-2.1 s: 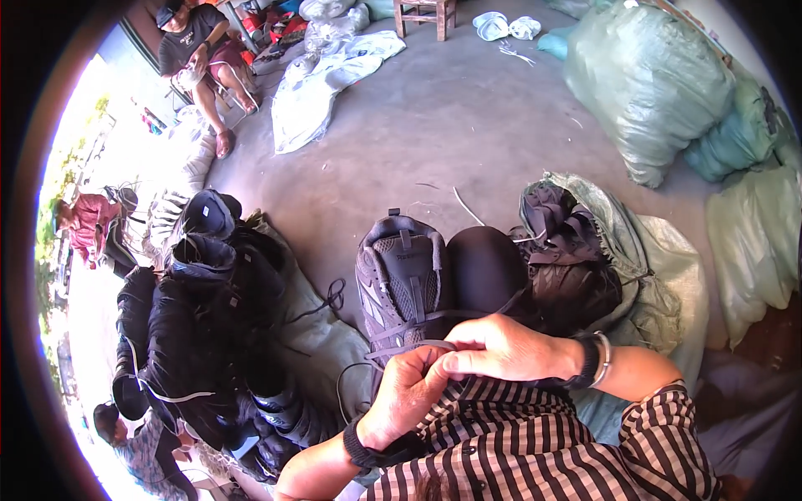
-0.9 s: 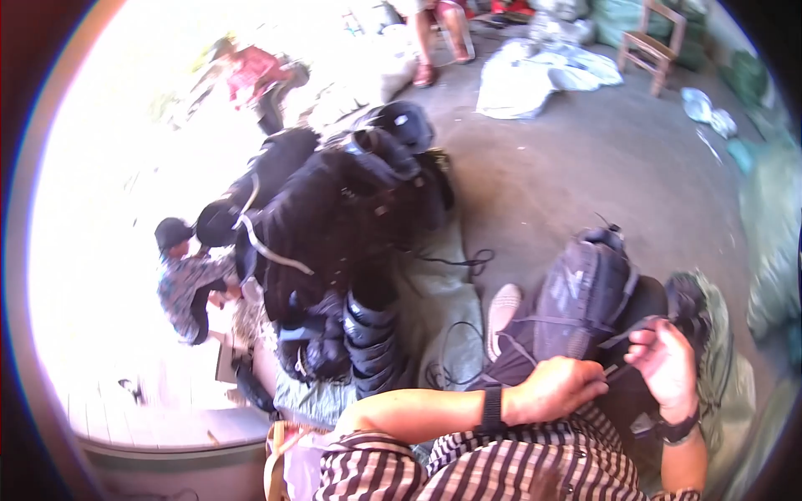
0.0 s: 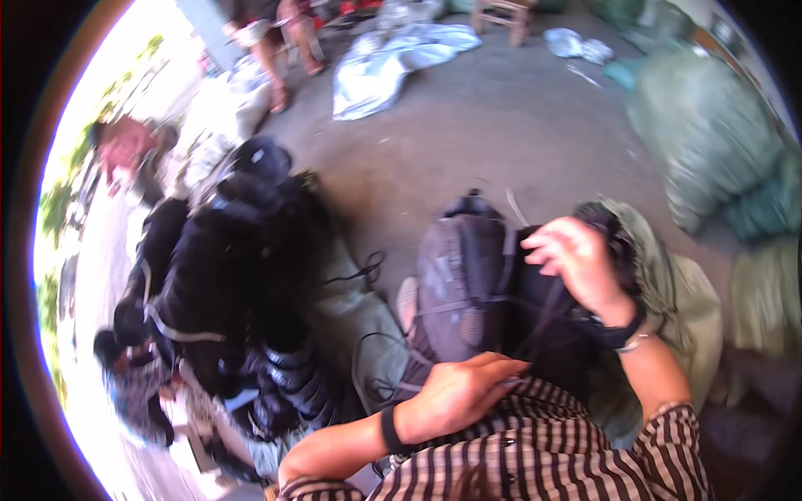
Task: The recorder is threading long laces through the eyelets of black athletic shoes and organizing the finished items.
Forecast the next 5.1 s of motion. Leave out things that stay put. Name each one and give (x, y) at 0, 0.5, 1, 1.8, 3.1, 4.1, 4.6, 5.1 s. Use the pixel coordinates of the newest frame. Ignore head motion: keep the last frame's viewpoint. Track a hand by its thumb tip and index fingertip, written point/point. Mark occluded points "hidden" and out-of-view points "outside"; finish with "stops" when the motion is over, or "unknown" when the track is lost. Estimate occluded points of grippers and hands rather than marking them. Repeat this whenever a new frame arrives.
black athletic shoe upper: (461, 282) (470, 255) (470, 254) (467, 252) (464, 249) (468, 284) stops
long dark shoelace: (520, 363) (508, 286) (495, 295) (493, 308) (491, 290) (542, 287) (519, 287) (508, 291)
left hand: (509, 385)/(524, 365) (500, 286)/(494, 279) (485, 297)/(482, 288) (486, 304)/(482, 292) (486, 292)/(472, 289) (447, 237)/(449, 236) (439, 298)/(448, 305) (453, 308)/(451, 317)
right hand: (547, 236)/(538, 237) (525, 306)/(523, 300) (500, 306)/(506, 300) (495, 306)/(493, 311) (494, 308)/(495, 289) (595, 226)/(581, 233) (598, 250)/(581, 248) (527, 260)/(516, 271)

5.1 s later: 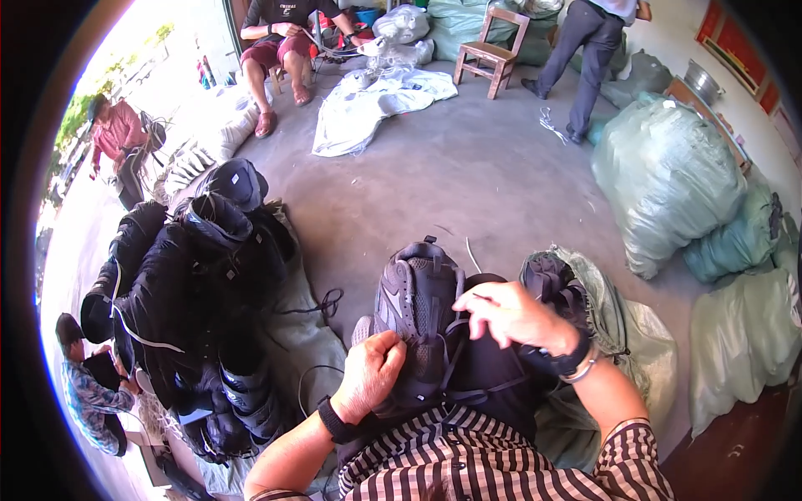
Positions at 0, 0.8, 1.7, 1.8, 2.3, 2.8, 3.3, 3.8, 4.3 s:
black athletic shoe upper: (417, 319) (425, 305) (423, 291) (424, 291) (420, 319) (435, 327) (443, 351) (426, 318) (434, 292)
long dark shoelace: (454, 331) (436, 323) (405, 333) (405, 332) (459, 291) (457, 271) (441, 247) (516, 301) (625, 283)
left hand: (402, 344)/(400, 352) (419, 343)/(408, 346) (404, 352)/(399, 335) (401, 352)/(398, 337) (406, 343)/(400, 331) (436, 263)/(447, 263) (450, 267)/(458, 265) (427, 364)/(436, 294) (526, 304)/(533, 292)
right hand: (472, 303)/(462, 313) (442, 326)/(422, 331) (417, 337)/(415, 335) (415, 338)/(414, 336) (473, 234)/(477, 243) (478, 226)/(467, 242) (451, 246)/(430, 250) (706, 188)/(700, 176) (792, 191)/(789, 181)

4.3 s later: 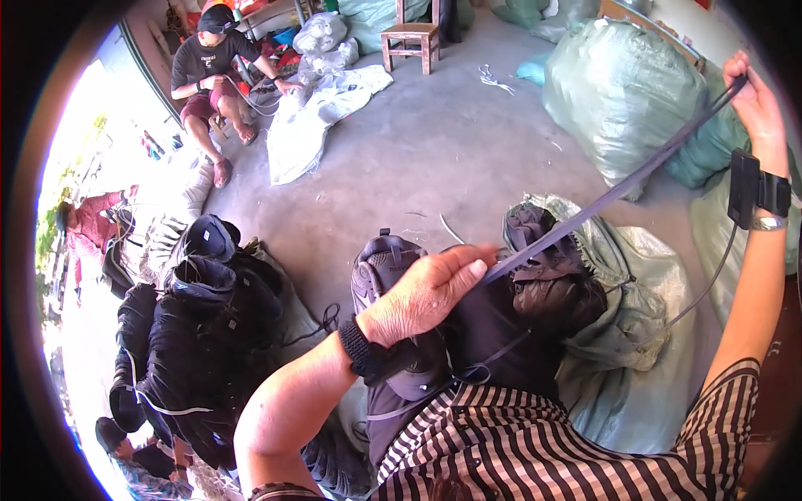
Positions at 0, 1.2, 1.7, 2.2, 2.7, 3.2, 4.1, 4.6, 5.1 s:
black athletic shoe upper: (396, 282) (401, 313) stops
long dark shoelace: (589, 210) (420, 311) (420, 319) (420, 316) (422, 314) (437, 226) (424, 278) stops
left hand: (484, 265)/(494, 250) (391, 336)/(398, 328) (344, 333)/(348, 328) (385, 339)/(376, 344) (354, 337)/(338, 312) (428, 365)/(372, 300) (373, 334)/(367, 332) (398, 335)/(388, 332) (403, 333)/(393, 330)
right hand: (745, 65)/(739, 55) (429, 321)/(441, 316) (448, 314)/(457, 328) (440, 308)/(450, 325) (442, 312)/(455, 319) (483, 79)/(495, 105) (433, 322)/(438, 324) (434, 328)/(437, 313) (431, 325)/(432, 309)

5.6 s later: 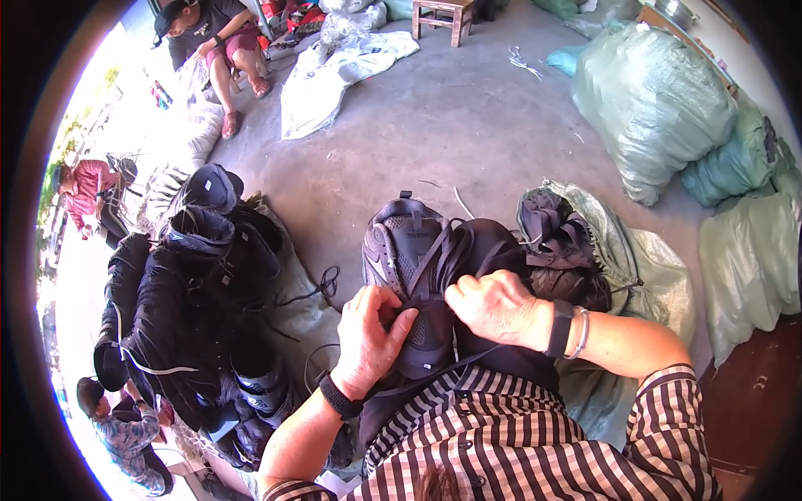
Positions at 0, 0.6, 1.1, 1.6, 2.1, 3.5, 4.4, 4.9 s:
long dark shoelace: (441, 257) (434, 258) (438, 176) (468, 129) (519, 243) (377, 282) (416, 304) (411, 304)
left hand: (412, 315)/(395, 308) (416, 337)/(389, 302) (426, 330)/(384, 306) (411, 322)/(385, 304) (433, 311)/(434, 307) (366, 278)/(376, 274) (383, 312)/(385, 322) (383, 306)/(387, 316)
right hand: (463, 303)/(466, 298) (453, 293)/(461, 282) (460, 30)/(474, 64) outside/(492, 48) (595, 229)/(590, 191) (407, 231)/(398, 235) (452, 285)/(459, 281) (450, 298)/(451, 293)

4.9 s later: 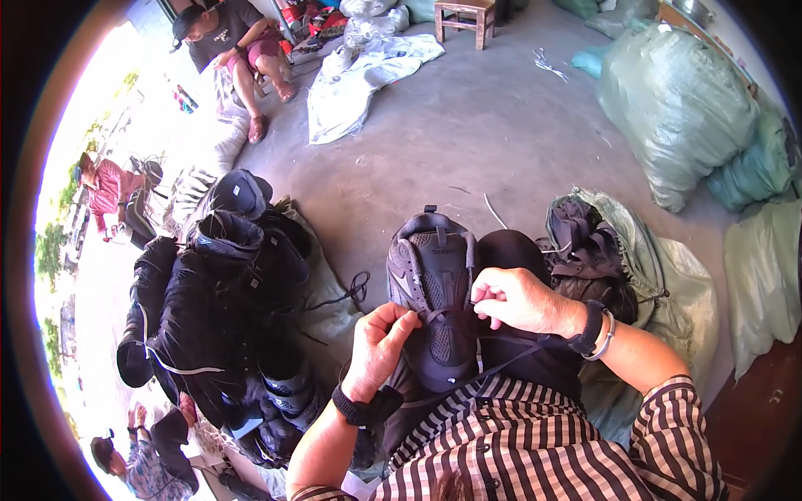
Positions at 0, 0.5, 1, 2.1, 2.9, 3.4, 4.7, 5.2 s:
black athletic shoe upper: (434, 298) (439, 296) (443, 300) (442, 312) (439, 299) (450, 329) (442, 291) (443, 293)
long dark shoelace: (441, 313) (446, 304) (443, 295) (433, 276) (448, 268) (536, 278) (471, 289) (489, 277)
left hand: (413, 315)/(417, 324) (417, 318)/(413, 313) (422, 322)/(430, 302) (433, 245)/(442, 248) (438, 241)/(446, 235) (494, 298)/(496, 259) (419, 321)/(412, 317) (432, 308)/(421, 294)
right hand: (480, 308)/(481, 303) (483, 305)/(484, 297) (467, 306)/(474, 303) (446, 279)/(442, 280) (469, 310)/(478, 294) (570, 259)/(565, 290) (509, 254)/(511, 265) (570, 212)/(568, 227)

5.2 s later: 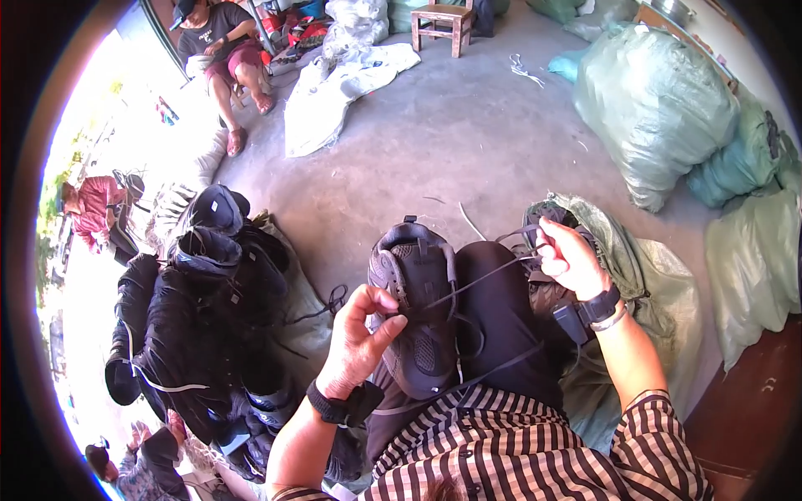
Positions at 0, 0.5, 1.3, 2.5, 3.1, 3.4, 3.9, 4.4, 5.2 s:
black athletic shoe upper: (416, 307) (416, 305) (413, 306) (412, 310) (416, 305) (412, 302) (413, 288) (408, 288) (399, 290)
long dark shoelace: (464, 288) (473, 281) (414, 324) (404, 312) (349, 296) (432, 285) stops
pale green woven sack: (652, 282) (652, 282) (652, 282) (652, 282) (652, 282) (652, 282) (651, 352) (648, 349) (632, 354)
left hand: (406, 321)/(395, 308) (404, 327)/(401, 313) (398, 327)/(397, 343) (219, 283)/(229, 279) (196, 271)/(204, 266) (253, 297)/(252, 289) (416, 365)/(407, 330) (411, 367)/(403, 335) (405, 369)/(393, 339)
right hand: (543, 221)/(542, 236) (567, 207)/(567, 220) (424, 332)/(439, 317) (460, 294)/(463, 287) (426, 318)/(438, 312) (529, 256)/(518, 266) (604, 394)/(611, 383) (599, 398)/(597, 396) (620, 427)/(622, 427)

